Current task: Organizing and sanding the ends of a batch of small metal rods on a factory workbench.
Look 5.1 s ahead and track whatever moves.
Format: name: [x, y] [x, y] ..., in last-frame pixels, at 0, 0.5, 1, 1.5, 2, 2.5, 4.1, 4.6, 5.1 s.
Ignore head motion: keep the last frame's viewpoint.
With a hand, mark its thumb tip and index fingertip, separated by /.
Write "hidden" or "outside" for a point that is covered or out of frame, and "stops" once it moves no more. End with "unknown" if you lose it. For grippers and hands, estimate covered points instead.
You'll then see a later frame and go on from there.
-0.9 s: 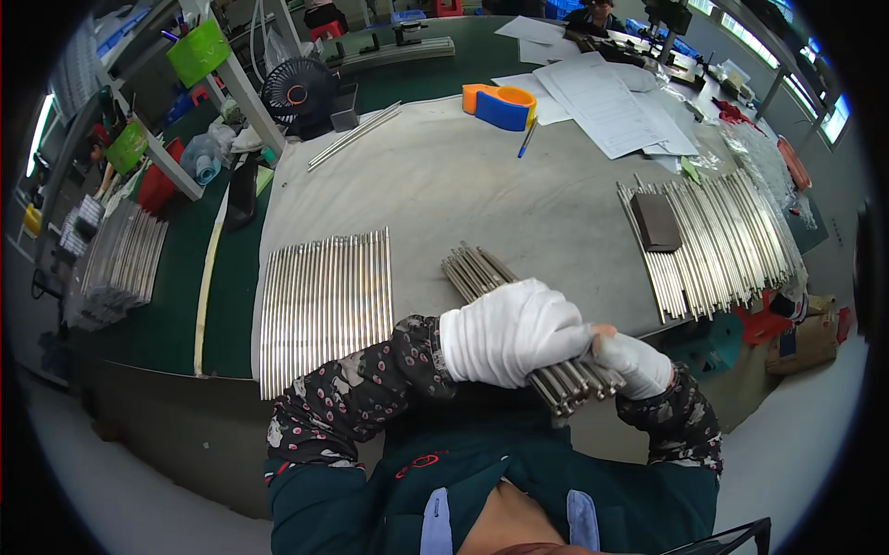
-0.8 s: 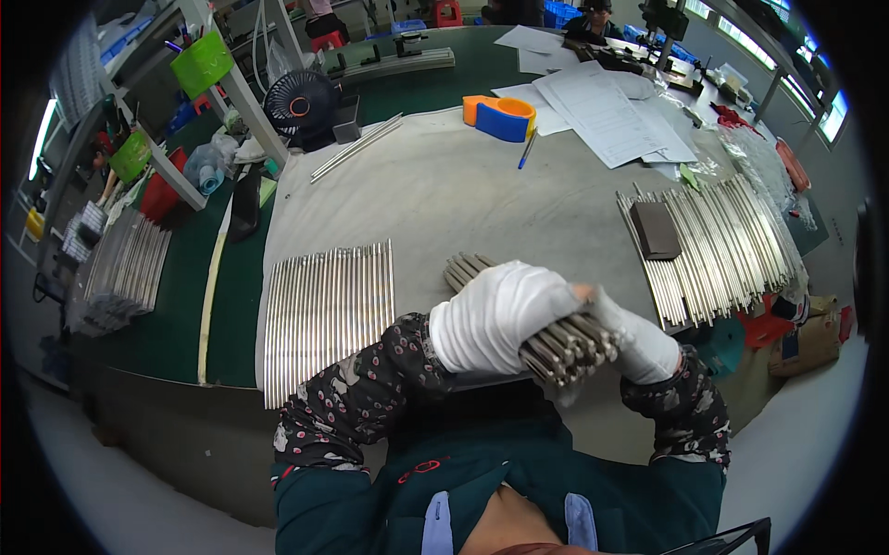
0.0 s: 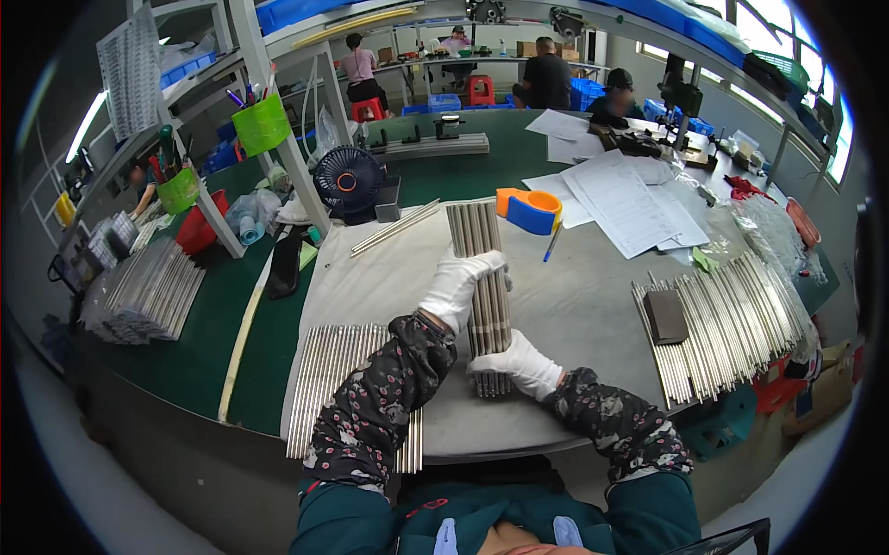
bundle of shiny metal rods: [485, 298] [543, 371] [538, 382] [534, 381] [536, 381] [527, 381] [543, 363] stops
bundle of shiny metal rods: [340, 382] [340, 382] [340, 382] [340, 382] [340, 382] [340, 382] [372, 400] [385, 407] [383, 424]
left hand: [501, 261]/[500, 256] [545, 328]/[517, 304] [517, 358]/[501, 330] [536, 430]/[557, 381] [542, 439]/[571, 379] [516, 448]/[553, 389] [350, 359]/[350, 321] [367, 360]/[364, 321] [364, 387]/[358, 345]
right hand: [470, 364]/[475, 351] [529, 407]/[524, 408] [582, 385]/[599, 396] [603, 377]/[614, 363] [589, 403]/[596, 346] [562, 438]/[553, 380] [406, 407]/[402, 352] [367, 370]/[380, 322] [373, 393]/[380, 341]

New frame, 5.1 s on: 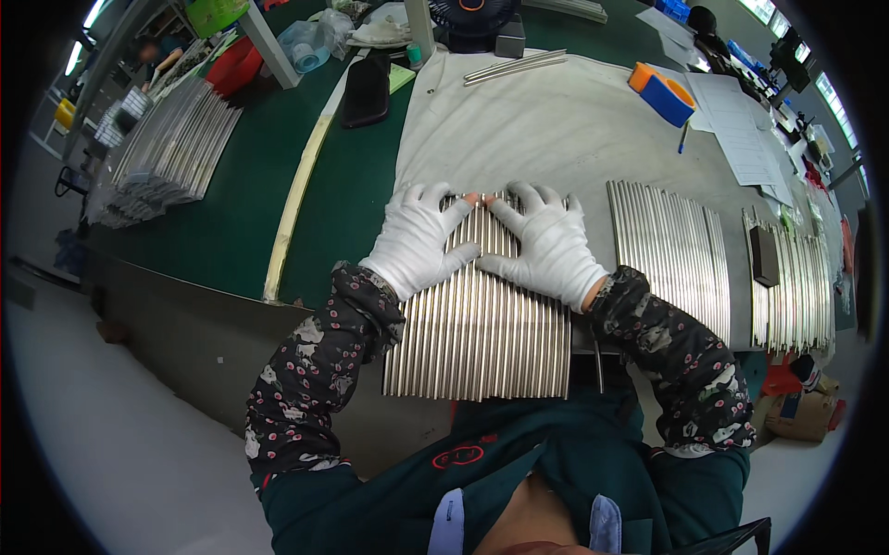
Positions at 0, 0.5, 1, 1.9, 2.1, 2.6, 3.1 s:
bundle of shiny metal rods: [478, 300] [477, 293] [478, 293] [469, 139] [474, 121] [471, 122] [588, 117]
left hand: [469, 252]/[466, 197] [350, 360]/[387, 283] [417, 338]/[466, 329] [524, 181]/[519, 97] [522, 117]/[501, 51] [510, 175]/[505, 106] [603, 195]/[621, 116]
right hand: [486, 260]/[498, 196] [609, 382]/[601, 404] [515, 380]/[486, 360] [542, 127]/[541, 174] [437, 147]/[479, 27] [449, 120]/[467, 38] [557, 141]/outside

